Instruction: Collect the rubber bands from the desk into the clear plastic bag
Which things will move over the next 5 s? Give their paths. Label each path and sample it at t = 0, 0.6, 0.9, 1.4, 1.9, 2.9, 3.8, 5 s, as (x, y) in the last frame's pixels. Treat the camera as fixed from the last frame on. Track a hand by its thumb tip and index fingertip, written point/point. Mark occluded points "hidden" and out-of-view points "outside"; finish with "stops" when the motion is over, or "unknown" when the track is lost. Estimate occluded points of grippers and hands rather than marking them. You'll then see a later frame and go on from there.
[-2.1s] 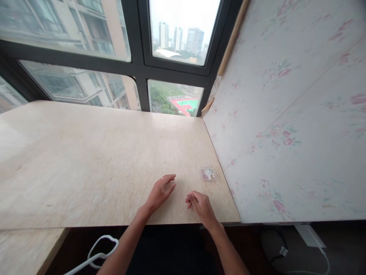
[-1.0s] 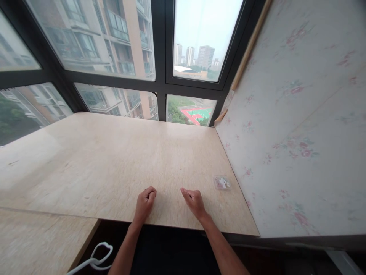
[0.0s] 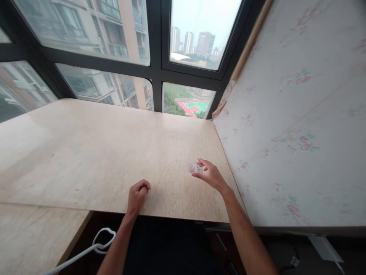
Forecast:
clear plastic box base: (196, 170) (154, 168) (151, 163) (148, 159) (142, 158) (123, 160) (108, 145) (210, 175)
clear plastic box lid: (197, 167) (154, 166) (152, 161) (150, 158) (144, 155) hidden hidden (218, 160)
bunch of colored rubber bands: (196, 170) (154, 169) (152, 165) (150, 162) (145, 161) (130, 165) (110, 159) (107, 158)
left hand: (146, 189)/(149, 189) (151, 169)/(151, 164) (150, 165)/(148, 158) (146, 161)/(146, 152) (139, 160)/(138, 151) (117, 159)/(122, 151) (121, 147)/(109, 137) (210, 183)/(208, 168)
right hand: (194, 174)/(196, 158) (158, 171)/(155, 162) (155, 166)/(150, 165) (152, 161)/(151, 161) (143, 161)/(144, 159) (163, 154)/(160, 147) unknown

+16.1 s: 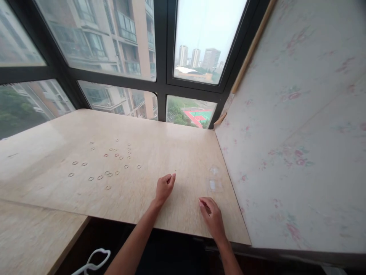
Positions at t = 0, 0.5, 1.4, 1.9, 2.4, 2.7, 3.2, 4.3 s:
small rubber band: (129, 154) (129, 154) (129, 154) (129, 154) (130, 155) (136, 158) (150, 161) (213, 179)
left hand: (174, 175)/(167, 183) (170, 181)/(164, 190) (157, 205)/(163, 204) (154, 203)/(158, 200) (156, 201)/(160, 199) (155, 201)/(159, 199) (155, 199)/(159, 198) (157, 195)/(159, 198)
right hand: (202, 203)/(198, 200) (206, 203)/(200, 200) (146, 165)/(141, 174) (126, 160)/(124, 159) (130, 155)/(132, 157) (138, 158)/(137, 159) (149, 160)/(151, 159) (213, 177)/(212, 177)

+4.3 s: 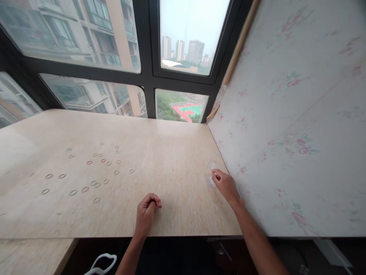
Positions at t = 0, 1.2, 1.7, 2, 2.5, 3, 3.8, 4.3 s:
small rubber band: (132, 170) hidden (130, 174) (157, 170) (209, 172) hidden hidden hidden
right hand: (214, 174)/(211, 173) (199, 198)/(194, 196) (199, 197)/(194, 196) (199, 197)/(193, 196) (199, 197)/(193, 196) (199, 196)/(194, 197) (167, 177)/(164, 183) (111, 166)/(111, 164)

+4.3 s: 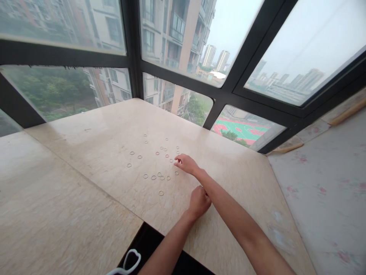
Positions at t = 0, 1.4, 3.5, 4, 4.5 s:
small rubber band: (171, 160) (266, 220) hidden hidden hidden
small rubber band: (177, 147) (177, 147) (177, 147) (179, 146) (190, 149)
left hand: (210, 194)/(211, 197) (212, 191)/(214, 191) (177, 148)/(178, 149) (178, 149)/(179, 148) (190, 151)/(191, 150)
right hand: (175, 164)/(175, 161) (269, 218)/(265, 213) unknown

